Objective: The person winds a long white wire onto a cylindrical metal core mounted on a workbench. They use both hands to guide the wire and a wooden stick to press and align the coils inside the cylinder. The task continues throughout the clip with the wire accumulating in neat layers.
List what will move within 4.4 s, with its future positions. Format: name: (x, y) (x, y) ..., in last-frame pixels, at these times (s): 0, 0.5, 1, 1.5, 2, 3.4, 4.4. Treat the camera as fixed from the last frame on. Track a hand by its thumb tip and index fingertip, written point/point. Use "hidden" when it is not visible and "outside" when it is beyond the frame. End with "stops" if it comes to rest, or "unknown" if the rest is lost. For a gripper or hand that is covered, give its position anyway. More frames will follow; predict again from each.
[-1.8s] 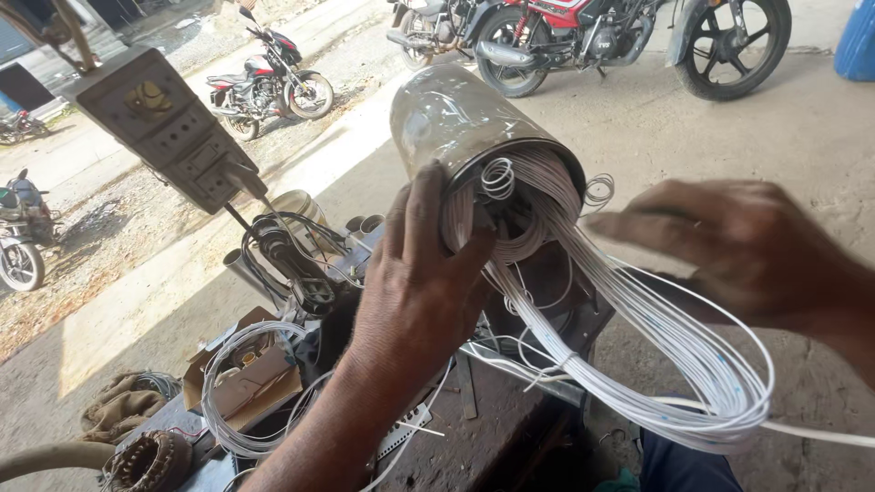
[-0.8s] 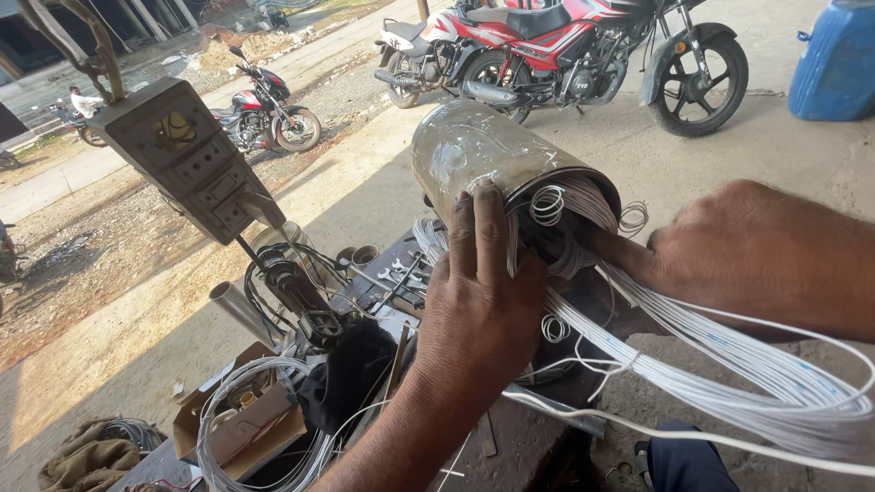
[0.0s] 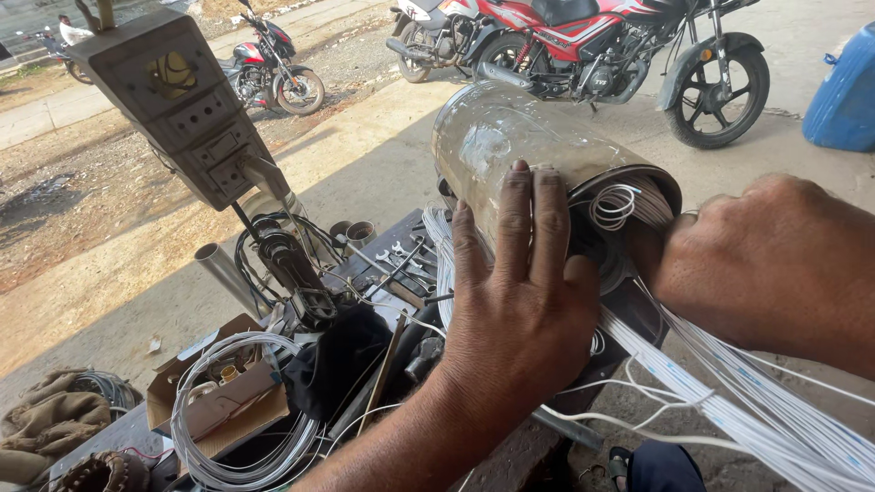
long white wire coil: (731, 383) (738, 369) (723, 355) (724, 371) (712, 355) (653, 327) (665, 326)
left hand: (576, 279)/(553, 271) (585, 279)/(567, 267) (593, 275)/(558, 300) (609, 328)/(625, 275) (614, 295)/(609, 258) (581, 309)/(576, 281) (577, 300)/(555, 291)
right hand: (676, 276)/(682, 257) (682, 312)/(635, 239) (690, 269)/(687, 245) (684, 340)/(630, 249) (681, 293)/(639, 231) (669, 346)/(609, 251) (671, 262)/(662, 228)

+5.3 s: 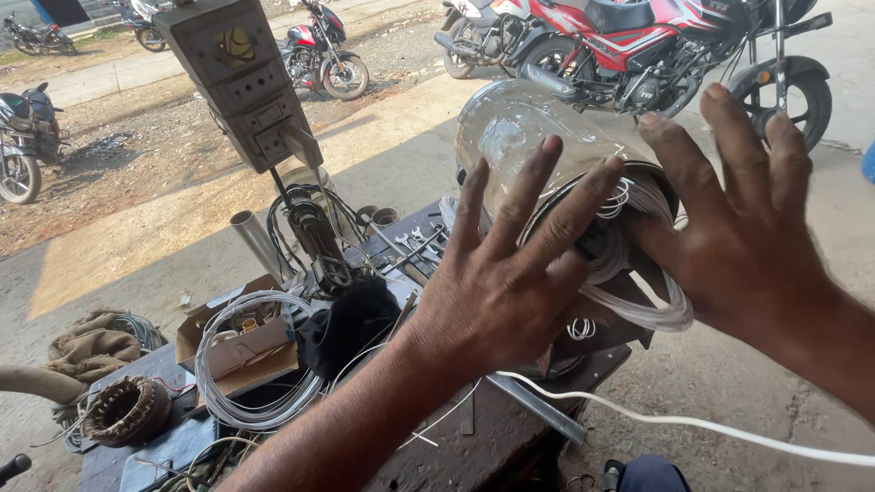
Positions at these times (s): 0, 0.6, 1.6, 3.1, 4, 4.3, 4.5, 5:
cylindrical metal motor stator: (561, 164) (556, 169) (569, 167) (585, 179) (586, 178) (587, 178) (590, 177) (586, 170)
long white wire coil: (638, 287) (635, 291) (619, 285) (570, 284) (584, 292) (584, 292) (589, 299) (584, 302)
left hand: (590, 303)/(557, 281) (606, 316)/(602, 267) (588, 307)/(575, 289) (556, 322)/(532, 297) (581, 329)/(566, 261) (572, 322)/(559, 281) (584, 324)/(566, 291) (557, 312)/(545, 267)
right hand: (640, 235)/(642, 224) (643, 262)/(658, 230) (648, 331)/(611, 266) (592, 322)/(593, 277) (594, 328)/(593, 278) (611, 320)/(605, 297) (614, 336)/(608, 315) (627, 336)/(615, 313)

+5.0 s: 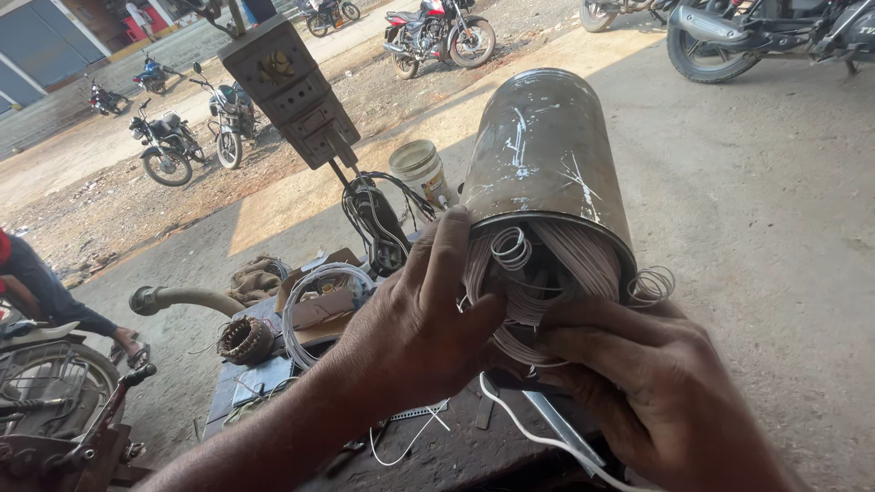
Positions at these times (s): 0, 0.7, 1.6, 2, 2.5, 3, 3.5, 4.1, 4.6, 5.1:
cylindrical metal motor stator: (544, 191) (532, 197) (531, 203) (542, 200) (537, 195) (524, 205) (530, 207) (536, 207) stops
long white wire coil: (520, 335) (500, 311) (519, 368) (526, 376) (516, 347) (495, 332) (530, 347) (528, 335) (523, 339) (522, 347)
left hand: (503, 338)/(491, 291) (497, 338)/(489, 272) (470, 326)/(479, 267) (495, 323)/(483, 277) (472, 295)/(475, 262) (494, 313)/(465, 275) (490, 341)/(473, 291) (482, 335)/(467, 296) (481, 333)/(456, 292) (481, 321)/(463, 302)
right hand: (547, 381)/(540, 354) (523, 360)/(513, 319) (529, 426)/(514, 387) (536, 423)/(524, 387) (521, 365)/(530, 344) (508, 370)/(508, 337) (504, 444)/(527, 407) (477, 365)/(502, 299) (470, 380)/(483, 289) (467, 354)/(470, 282)

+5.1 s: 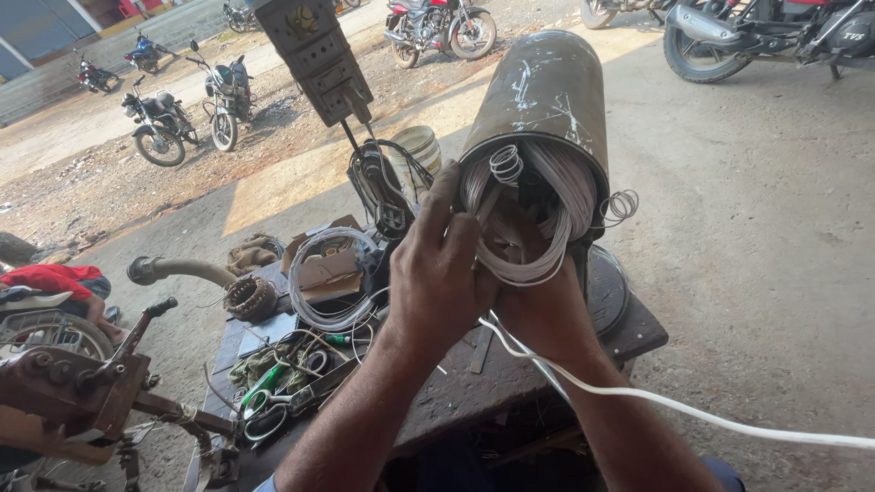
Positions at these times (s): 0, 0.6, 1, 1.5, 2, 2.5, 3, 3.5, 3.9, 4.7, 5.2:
cylindrical metal motor stator: (539, 137) (546, 126) (548, 132) (548, 132) (551, 130) (559, 134) (555, 138) (560, 133) (554, 139) (545, 135) (534, 133)
long white wire coil: (520, 260) (538, 269) (538, 267) (537, 263) (542, 264) (540, 264) (554, 262) (559, 260) (548, 253) (546, 238) (531, 219)
left hand: (485, 240)/(471, 221) (501, 268)/(494, 238) (511, 276)/(504, 224) (508, 263)/(494, 219) (525, 268)/(508, 223) (525, 281)/(498, 214) (529, 250)/(513, 217) (547, 250)/(526, 217) (532, 267)/(517, 221) (518, 236)/(508, 209) (493, 217)/(490, 201)
right hand: (473, 267)/(479, 201) (473, 273)/(491, 198) (466, 275)/(496, 191) (476, 266)/(495, 196) (464, 264)/(498, 179) (478, 272)/(503, 192) (489, 266)/(503, 187) (505, 275)/(510, 206) (509, 275)/(515, 213) (499, 275)/(500, 199) (484, 264)/(482, 233)

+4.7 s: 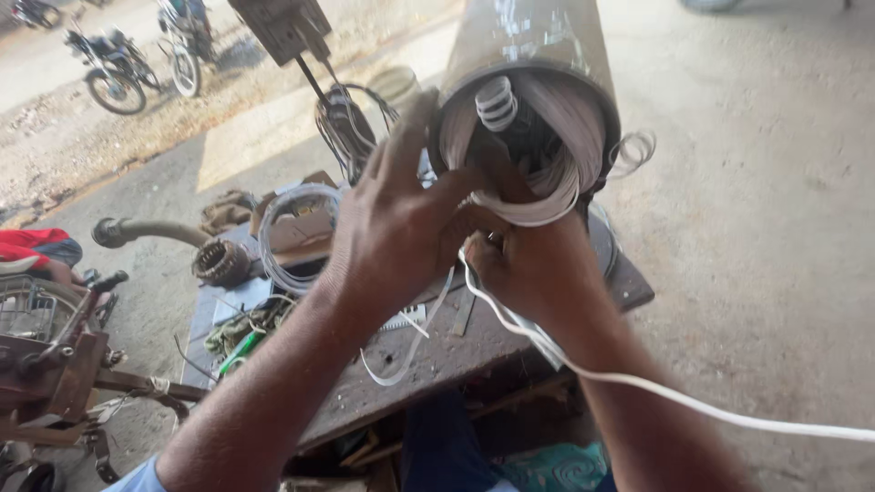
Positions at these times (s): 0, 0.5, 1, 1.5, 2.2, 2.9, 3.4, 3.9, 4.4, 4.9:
cylindrical metal motor stator: (528, 79) (515, 76) (517, 77) (499, 84) (490, 75) (463, 80) (525, 79) (563, 69) (510, 113) (510, 126)
long white wire coil: (528, 205) (511, 181) (515, 192) (542, 183) (540, 185) (522, 181) stops
rusty swivel cradle stand: hidden hidden hidden (498, 264) (456, 244) (456, 244) (510, 242) (581, 240) (532, 176) (559, 177)
tied white wire coil with loose lead: hidden hidden hidden hidden (436, 154) (436, 154) (442, 139) (442, 185) (473, 222) (502, 212)
left hand: (495, 203)/(483, 171) (467, 180)/(464, 160) (486, 188)/(473, 180) (515, 206)/(504, 172) (505, 218)/(504, 176) (440, 252)/(401, 167) (456, 205)/(453, 198) (458, 259)/(445, 235) (386, 240)/(385, 238) outside/(571, 451)
right hand: (474, 248)/(474, 159) (459, 234)/(456, 197) (470, 241)/(471, 233) (531, 285)/(537, 229) (561, 215)/(551, 150) (527, 238)/(588, 157) (553, 224)/(636, 170) (612, 211)/(707, 162) (786, 245)/(786, 234) (791, 474)/(719, 417)

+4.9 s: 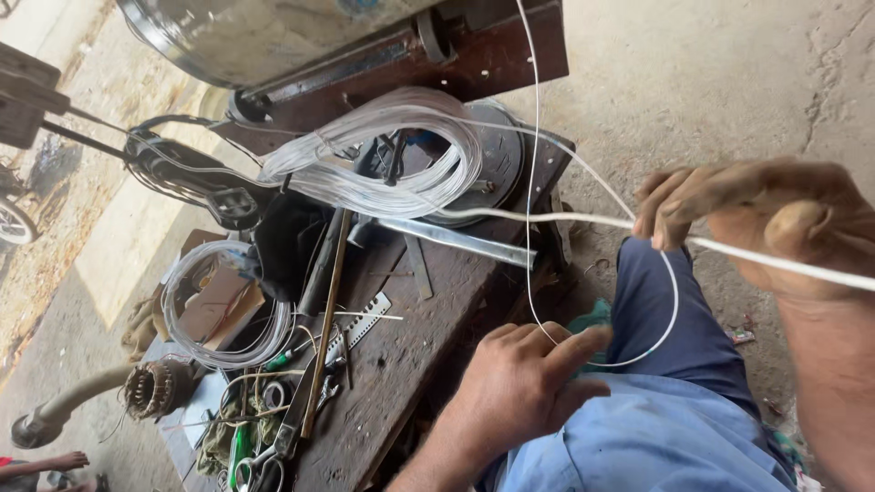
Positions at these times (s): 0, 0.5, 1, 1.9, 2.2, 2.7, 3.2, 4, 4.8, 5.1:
cylindrical metal motor stator: (280, 25) (280, 25) (280, 25) (302, 45) (215, 43) (196, 118) stops
rusty swivel cradle stand: (403, 75) (403, 75) (403, 75) (355, 107) (270, 143) (220, 287) stops
tied white wire coil with loose lead: (376, 153) (367, 178) stops
thin wooden stick: (325, 325) (325, 325) (325, 325) (325, 325) (325, 325) (325, 325) (325, 325) (326, 300) outside (377, 45)
left hand: (596, 393)/(585, 337) (356, 233)/(336, 238) (364, 213)/(343, 180) (236, 129)/(225, 107) (261, 187)/(265, 171) (462, 205)/(432, 147) (379, 331)/(369, 317) (334, 381)/(340, 369) outside (369, 177)/(387, 127)
right hand: (789, 226)/(695, 217) (602, 447)/(548, 395) (519, 282)/(497, 241) unknown

